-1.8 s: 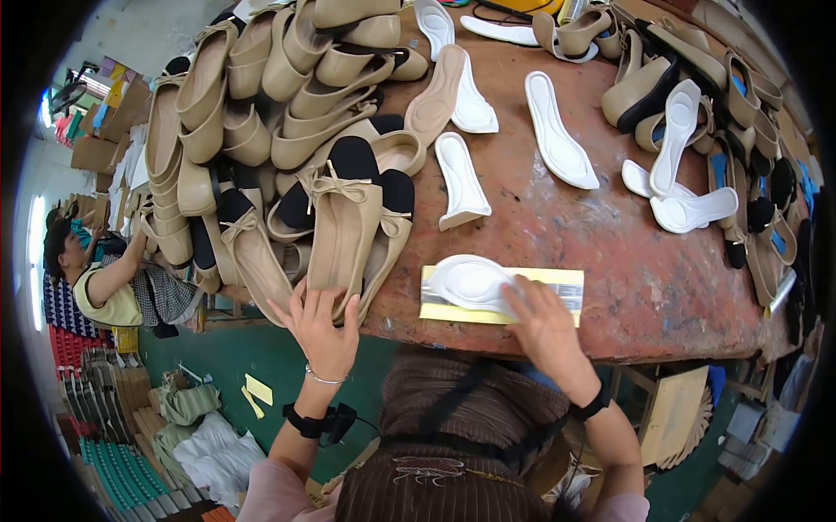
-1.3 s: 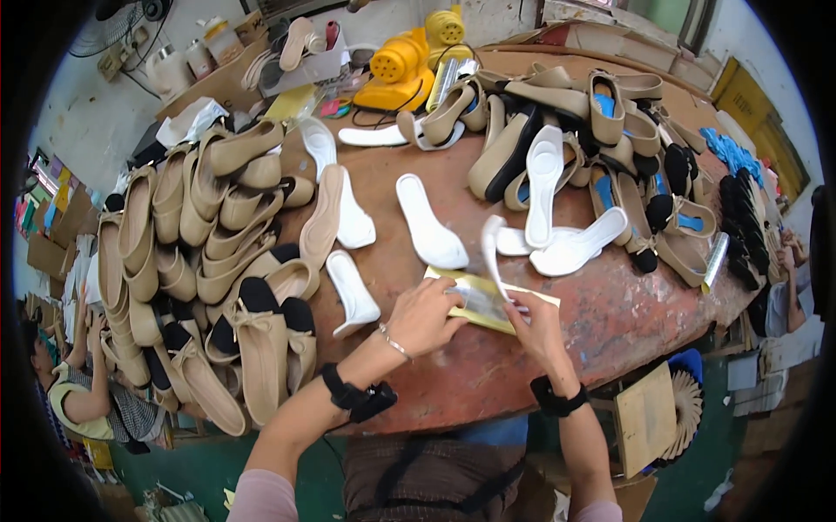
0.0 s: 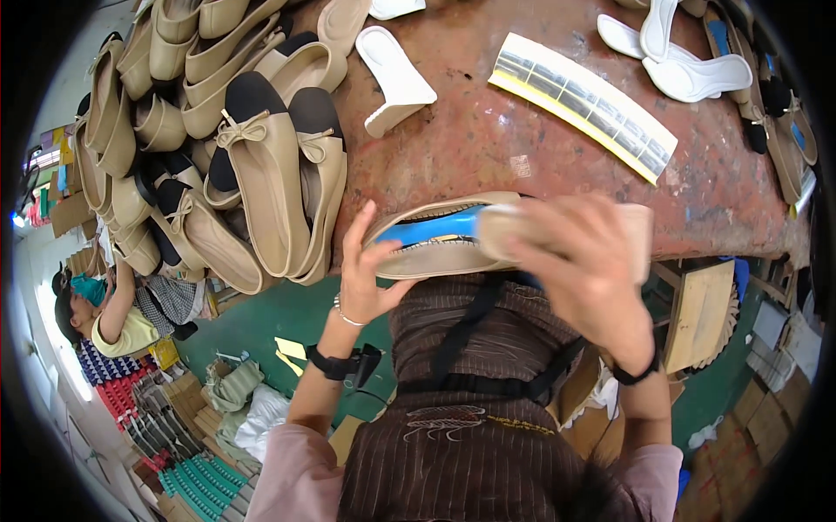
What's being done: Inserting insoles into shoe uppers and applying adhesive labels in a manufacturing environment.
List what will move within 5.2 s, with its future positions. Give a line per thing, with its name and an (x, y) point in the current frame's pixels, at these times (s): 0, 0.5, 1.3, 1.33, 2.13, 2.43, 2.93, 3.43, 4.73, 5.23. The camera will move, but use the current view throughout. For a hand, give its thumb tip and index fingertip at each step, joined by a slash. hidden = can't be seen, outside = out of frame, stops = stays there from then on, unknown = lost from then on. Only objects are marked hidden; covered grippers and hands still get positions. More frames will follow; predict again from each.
white and beige insole: (564, 239) (473, 249) (468, 240) (470, 236) (491, 208) (495, 193) (493, 216) (498, 219) (412, 179) (412, 179)
yellow sheet of silver labels: (585, 102) (585, 102) (585, 102) (585, 102) (585, 102) (585, 102) (585, 102) (585, 102) (619, 273) (579, 327)
beige flat shoe with black toe: (451, 235) (464, 238) (464, 237) (466, 235) (508, 193) (511, 194) (511, 194) (509, 193) (417, 161) (417, 161)
left hand: (422, 271)/(403, 241) (435, 282)/(343, 227) (397, 246)/(393, 225) (398, 244)/(393, 224) (489, 299)/(487, 261) (493, 299)/(492, 259) (490, 301)/(489, 268) (490, 301)/(498, 257) (625, 249)/(653, 234) (596, 312)/(606, 294)
right hand: (540, 261)/(525, 241) (417, 271)/(400, 250) (444, 264)/(432, 247) (447, 261)/(437, 244) (509, 202)/(497, 163) (511, 222)/(516, 173) (510, 193)/(514, 147) (507, 170)/(517, 144) (683, 279)/(704, 258) (656, 310)/(665, 297)

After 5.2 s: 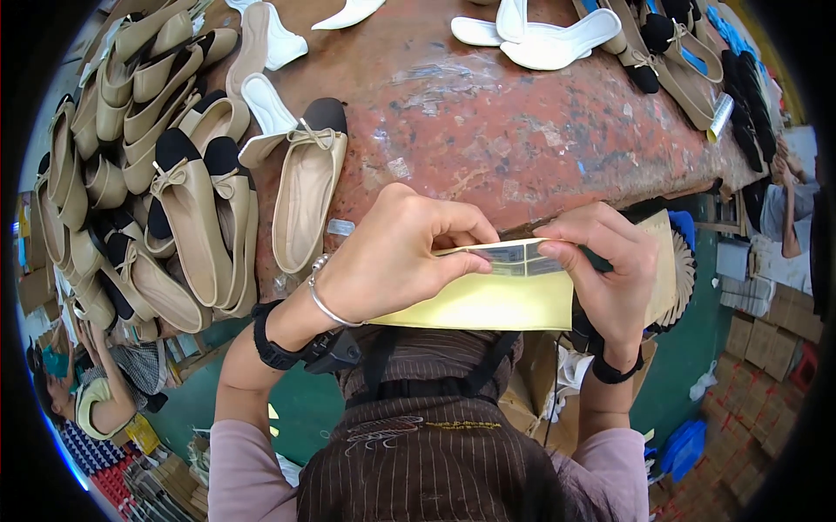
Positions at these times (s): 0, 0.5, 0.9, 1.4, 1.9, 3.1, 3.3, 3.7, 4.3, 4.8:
yellow sheet of silver labels: (477, 287) (428, 270) (416, 293) (435, 303) (426, 313) (413, 321) (411, 322) (397, 323) (411, 262) (423, 80)
beige flat shoe with black toe: (308, 187) (308, 187) (308, 187) (308, 187) (308, 187) (308, 187) (308, 187) (308, 187) (308, 187) (328, 151)
small silver label: hidden hidden hidden hidden hidden hidden hidden hidden (501, 234) (449, 250)
left hand: (480, 263)/(485, 244) (474, 270)/(488, 248) (458, 265)/(460, 252) (378, 288)/(375, 271) (379, 306)/(364, 301) (446, 286)/(443, 277) (445, 286)/(442, 278) (436, 274)/(428, 272) (462, 213)/(452, 215) (362, 172)/(322, 154)
right hand: (543, 243)/(543, 225) (522, 251)/(519, 236) (490, 260)/(489, 243) (538, 256)/(545, 244) (490, 281)/(499, 271) (478, 273)/(488, 271) (475, 275)/(486, 272) (482, 273)/(473, 245) (528, 245)/(511, 229) (575, 233)/(588, 218)

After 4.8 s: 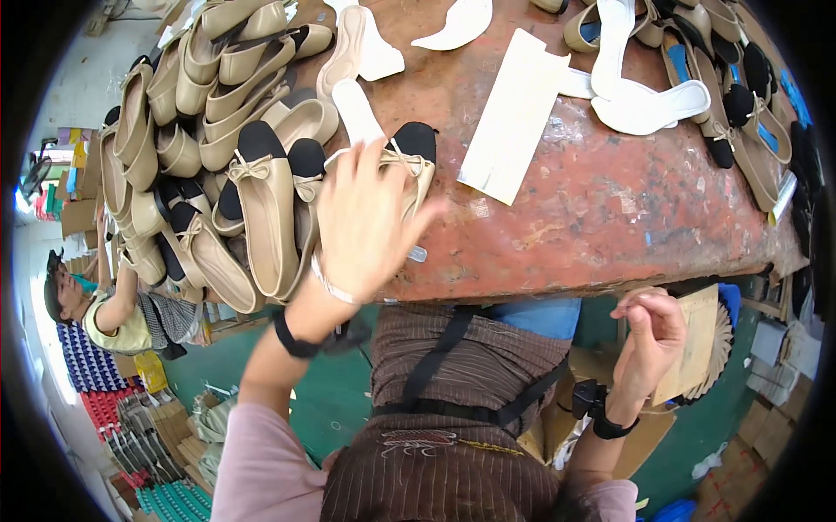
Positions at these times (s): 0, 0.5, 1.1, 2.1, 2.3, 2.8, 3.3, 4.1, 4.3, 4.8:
yellow sheet of silver labels: (515, 117) (515, 117) (515, 117) (510, 117) (460, 83) (433, 80) stops
beige flat shoe with black toe: (405, 176) (388, 250) (285, 220) (152, 208) (56, 173) hidden hidden hidden hidden hidden
stack of beige flat shoes with black toes: (277, 211) (277, 211) (261, 210) (138, 208) (50, 168) (106, 125) stops
small silver label: (509, 309) (440, 322) hidden hidden hidden hidden hidden hidden hidden hidden
beige flat shoe with black toe: (604, 26) (604, 26) (604, 26) (604, 26) (604, 26) (604, 26) (598, 9) (428, 237) (419, 236) (405, 254)
white and beige insole: (613, 42) (613, 42) (613, 42) (613, 42) (613, 42) (613, 42) (613, 42) (582, 19) (588, 29) (622, 302)
white insole: (652, 107) (652, 107) (652, 107) (652, 107) (652, 107) (652, 107) (667, 118) (681, 144) stops
left hand: (437, 208)/(400, 183) (326, 310)/(376, 257) (277, 333)/(265, 323) (202, 302)/(138, 315) (90, 216)/(54, 238) (124, 182)/(94, 159) (571, 57)/(575, 49) (382, 311)/(382, 304) (389, 295)/(389, 281) (367, 298)/(369, 289)
right hand: (626, 308)/(640, 297) (433, 326)/(440, 305) (577, 194)/(597, 188) (543, 188)/(537, 142) (488, 147)/(482, 97) (662, 121)/(671, 134) (678, 121)/(687, 117) (580, 64)/(598, 65) (605, 41)/(613, 10) (679, 261)/(676, 222)

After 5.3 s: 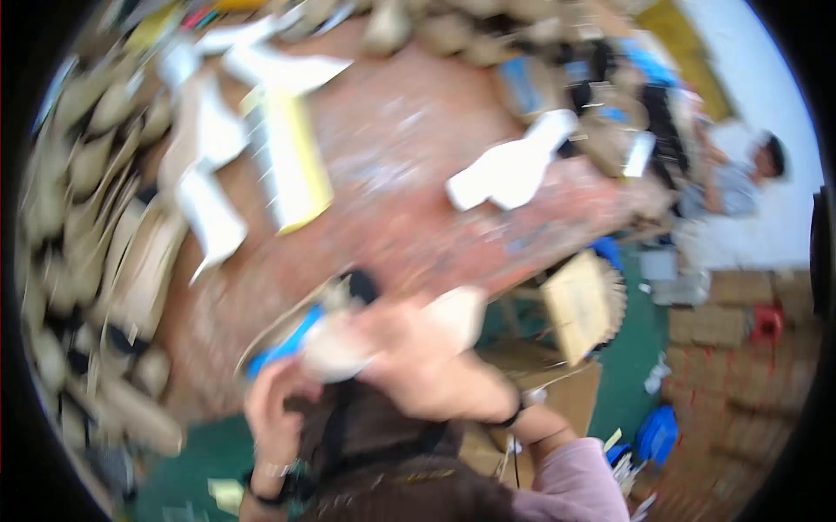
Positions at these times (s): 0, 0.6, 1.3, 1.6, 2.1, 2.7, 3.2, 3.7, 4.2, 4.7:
beige flat shoe with black toe: (303, 330) (310, 341) (307, 341) (308, 340) (302, 344) (282, 347) (282, 342) (281, 348) (293, 351) (324, 334)
white and beige insole: (395, 333) (389, 365) (382, 364) (385, 369) (377, 370) (312, 340) (301, 339) (305, 341) (307, 340) (317, 322)
left hand: (293, 399)/(285, 361) (273, 363)/(286, 366) (278, 376)/(293, 379) (286, 375)/(297, 374) (269, 387)/(277, 371) (305, 394)/(213, 366) (307, 397)/(213, 373) (296, 404)/(239, 348) (261, 374)/(255, 361) (336, 334)/(295, 301)
right hand: (365, 361)/(355, 326) (330, 400)/(307, 363) (318, 406)/(301, 393) (317, 407)/(297, 383) (331, 408)/(313, 389) (307, 371)/(290, 365) (291, 378)/(276, 370) (291, 390)/(264, 379) (315, 369)/(294, 364) (338, 358)/(356, 292)

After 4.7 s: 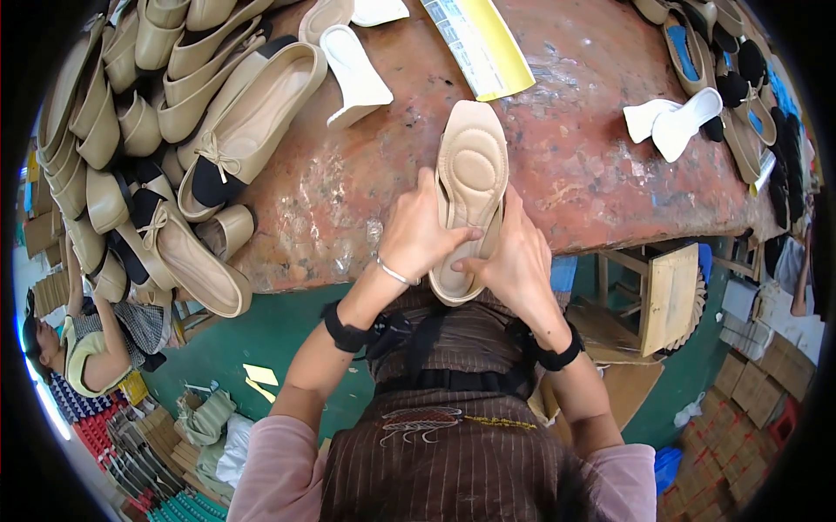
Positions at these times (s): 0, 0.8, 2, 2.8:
beige flat shoe with black toe: (466, 215) (469, 203) (467, 177) (467, 201)
white and beige insole: (468, 198) (470, 193) hidden (457, 252)
left hand: (470, 224)/(434, 178) (478, 245)/(419, 169) (460, 272)/(429, 217) (469, 290)/(418, 221)
right hand: (464, 250)/(508, 186) (468, 181)/(523, 105) (426, 206)/(458, 164) (453, 177)/(462, 142)

